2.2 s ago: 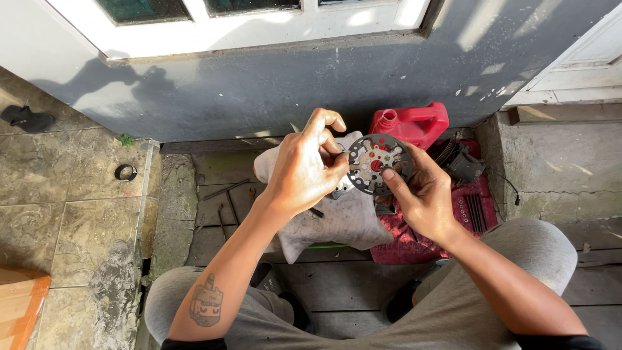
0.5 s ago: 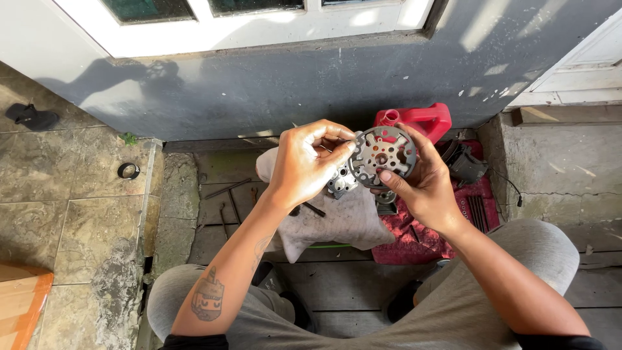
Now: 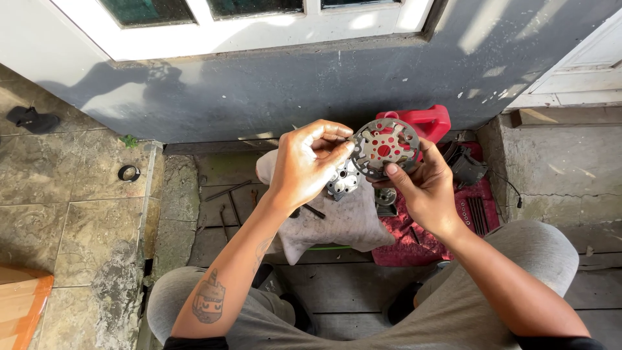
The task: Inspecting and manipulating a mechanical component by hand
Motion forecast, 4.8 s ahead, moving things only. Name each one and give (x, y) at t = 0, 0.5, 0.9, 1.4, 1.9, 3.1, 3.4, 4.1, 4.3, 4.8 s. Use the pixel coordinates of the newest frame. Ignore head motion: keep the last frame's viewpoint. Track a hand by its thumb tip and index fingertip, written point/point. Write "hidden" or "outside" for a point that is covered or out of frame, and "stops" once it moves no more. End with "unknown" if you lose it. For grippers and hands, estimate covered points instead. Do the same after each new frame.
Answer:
round perforated metal valve plate: (385, 150) (383, 157) (389, 152) (392, 150) (392, 150) (393, 152) (397, 151) (395, 156) stops
left hand: (349, 146)/(350, 135) (352, 149)/(352, 139) (347, 148)/(347, 140) (348, 148)/(356, 143) (351, 149)/(365, 146) (358, 155)/(357, 154) (361, 157)/(360, 153) (364, 155)/(362, 154) (364, 159)/(362, 157) (359, 161)/(360, 155)
right hand: (391, 164)/(402, 131) (379, 174)/(393, 145) (385, 168)/(399, 141) (388, 166)/(402, 139) (386, 165)/(402, 140) (385, 169)/(404, 144) (389, 168)/(409, 141) (390, 174)/(412, 152) stops

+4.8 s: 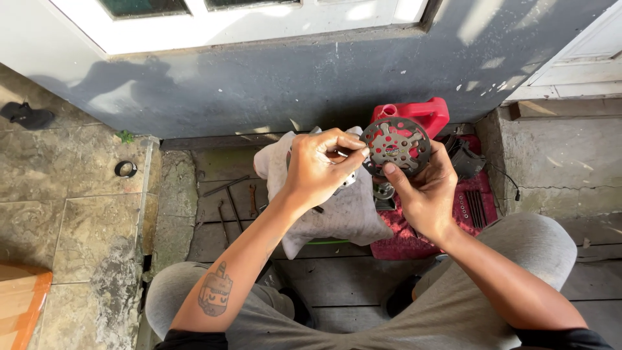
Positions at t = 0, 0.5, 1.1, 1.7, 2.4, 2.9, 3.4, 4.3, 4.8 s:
left hand: (359, 152)/(359, 147) (361, 152)/(359, 146) (351, 137)/(347, 129) (359, 149)/(361, 141) (343, 129)/(342, 125) (360, 148)/(360, 128) (363, 150)/(358, 143) (362, 150)/(361, 146) (351, 132)/(345, 124)
right hand: (387, 166)/(409, 144) (385, 165)/(408, 141) (392, 161)/(412, 138) (393, 158)/(411, 139) (389, 160)/(408, 139) (395, 155)/(415, 134) (391, 164)/(413, 145) (390, 166)/(413, 149) (386, 160)/(407, 138)

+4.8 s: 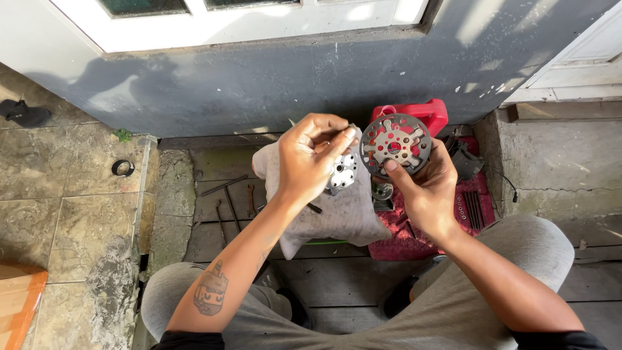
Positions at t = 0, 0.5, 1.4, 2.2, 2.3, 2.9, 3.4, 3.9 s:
round perforated metal valve plate: (395, 147) (384, 157) (377, 163) (389, 144) (388, 146) (376, 160) (385, 153) (385, 152)
left hand: (352, 134)/(345, 126) (377, 158)/(377, 149) (364, 155)/(365, 137) (358, 146)/(360, 141) (357, 144)/(357, 141) (353, 152)/(352, 147) (360, 144)/(356, 138) (347, 138)/(347, 110)
right hand: (386, 162)/(407, 140) (376, 173)/(393, 149) (374, 179)/(388, 152) (405, 149)/(416, 132) (401, 152)/(413, 130) (389, 164)/(399, 135) (398, 159)/(411, 128) (399, 155)/(411, 129)

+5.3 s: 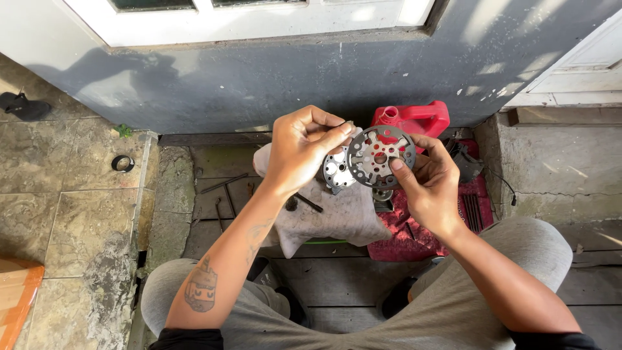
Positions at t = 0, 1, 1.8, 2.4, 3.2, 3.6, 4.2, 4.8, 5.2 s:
round perforated metal valve plate: (381, 157) (382, 160) (386, 152) (388, 153) (375, 165) (380, 157) (375, 163) (381, 142) (361, 109)
left hand: (348, 130)/(343, 127) (347, 153)/(345, 147) (347, 141)/(348, 119) (357, 145)/(359, 136) (357, 141)/(359, 140) (360, 141)/(359, 140) (354, 142)/(361, 142) (350, 129)/(353, 127) (324, 105)/(327, 106)
right hand: (394, 162)/(406, 134) (395, 163)/(404, 136) (400, 155)/(410, 133) (402, 156)/(412, 132) (388, 165)/(392, 139) (384, 168)/(383, 152) (381, 173)/(375, 155) (400, 143)/(407, 120) (384, 100)/(387, 71)

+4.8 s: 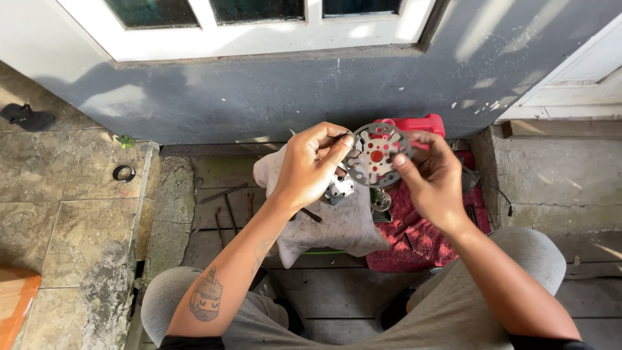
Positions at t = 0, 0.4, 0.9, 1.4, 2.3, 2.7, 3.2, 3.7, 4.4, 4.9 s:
round perforated metal valve plate: (377, 155) (358, 123) (352, 120) (354, 131) (357, 129) (351, 140) (354, 144) (353, 156) (354, 167) (349, 159)
left hand: (348, 141)/(351, 140) (322, 119)/(326, 120) (319, 114)/(317, 106) (342, 132)/(330, 113) (339, 133)/(344, 120) (329, 127)/(327, 118) (323, 129)/(323, 122) (332, 134)/(335, 135) (329, 141)/(332, 152) (329, 129)/(320, 151)
right hand: (396, 155)/(402, 134) (380, 115)/(383, 87) (363, 135)/(383, 78) (359, 152)/(376, 97) (369, 143)/(387, 93) (363, 156)/(373, 105) (367, 158)/(371, 103) (366, 170)/(364, 117) (370, 177)/(355, 127) (374, 161)/(372, 110)

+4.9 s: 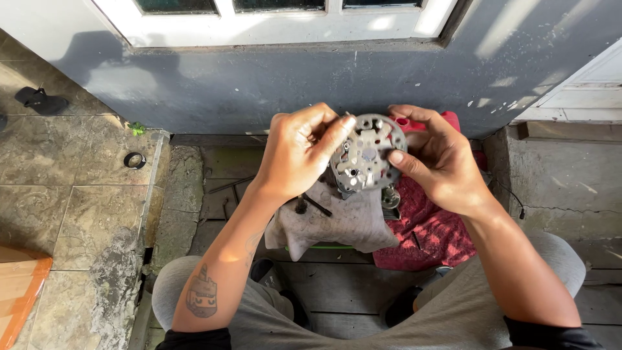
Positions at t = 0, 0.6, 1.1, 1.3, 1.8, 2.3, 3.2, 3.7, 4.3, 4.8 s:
round perforated metal valve plate: (368, 153) (367, 152) (368, 158) (366, 159) (379, 143) (376, 145) stops
left hand: (350, 121)/(340, 143) (343, 138)/(354, 134) (345, 137)/(352, 144) (354, 127)/(347, 149) (313, 102)/(325, 107) (338, 111)/(344, 108) (350, 123)/(345, 100) (338, 112)/(339, 85) (345, 124)/(345, 113) (351, 119)/(348, 116)
right hand: (393, 155)/(393, 103) (381, 160)/(379, 117) (390, 166)/(385, 126) (387, 170)/(381, 127) (396, 153)/(392, 111) (391, 153)/(388, 115) stops

